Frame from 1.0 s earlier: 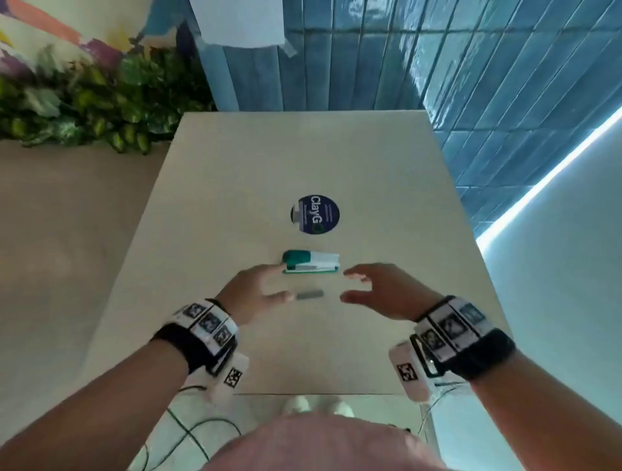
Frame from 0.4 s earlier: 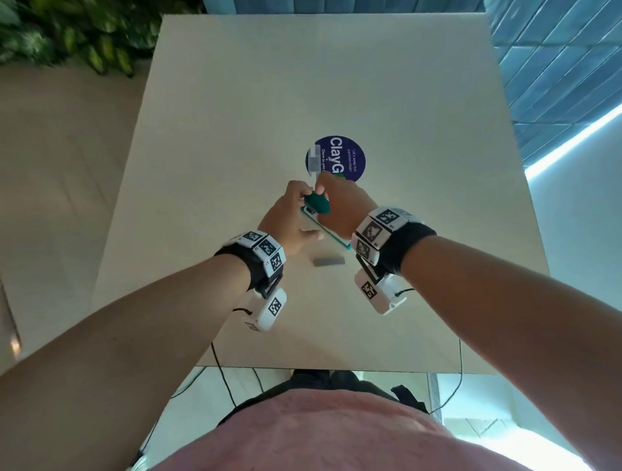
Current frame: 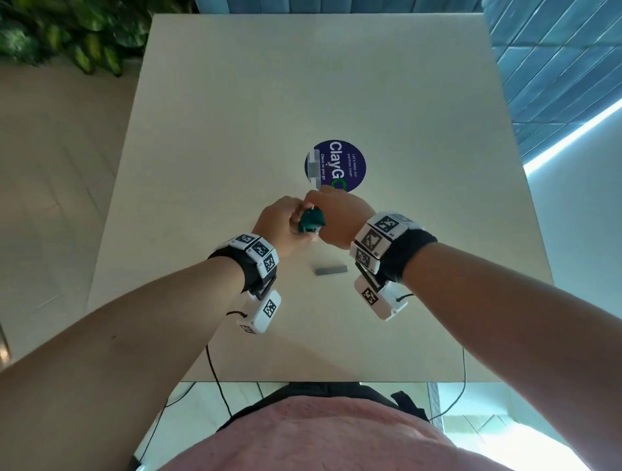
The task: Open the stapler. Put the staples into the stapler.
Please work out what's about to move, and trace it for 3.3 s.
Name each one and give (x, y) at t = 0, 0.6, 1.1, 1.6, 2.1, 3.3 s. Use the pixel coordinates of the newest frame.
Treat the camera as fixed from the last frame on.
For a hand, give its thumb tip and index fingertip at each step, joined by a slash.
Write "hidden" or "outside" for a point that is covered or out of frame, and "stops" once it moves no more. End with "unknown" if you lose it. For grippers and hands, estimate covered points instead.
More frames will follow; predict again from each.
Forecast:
green and white stapler: (311, 220) (360, 220) (364, 226) stops
strip of metal staples: (330, 270) (330, 270) (330, 270) (334, 269) (331, 219) hidden
left hand: (312, 235)/(306, 215) (317, 239)/(311, 216) (315, 239)/(311, 217) (331, 276)/(330, 270) (327, 222)/(327, 224) (312, 237)/(310, 218)
right hand: (322, 227)/(309, 206) (400, 217)/(401, 195) (409, 236)/(403, 223) (412, 234)/(406, 232) (410, 234)/(402, 230) (415, 236)/(407, 223)

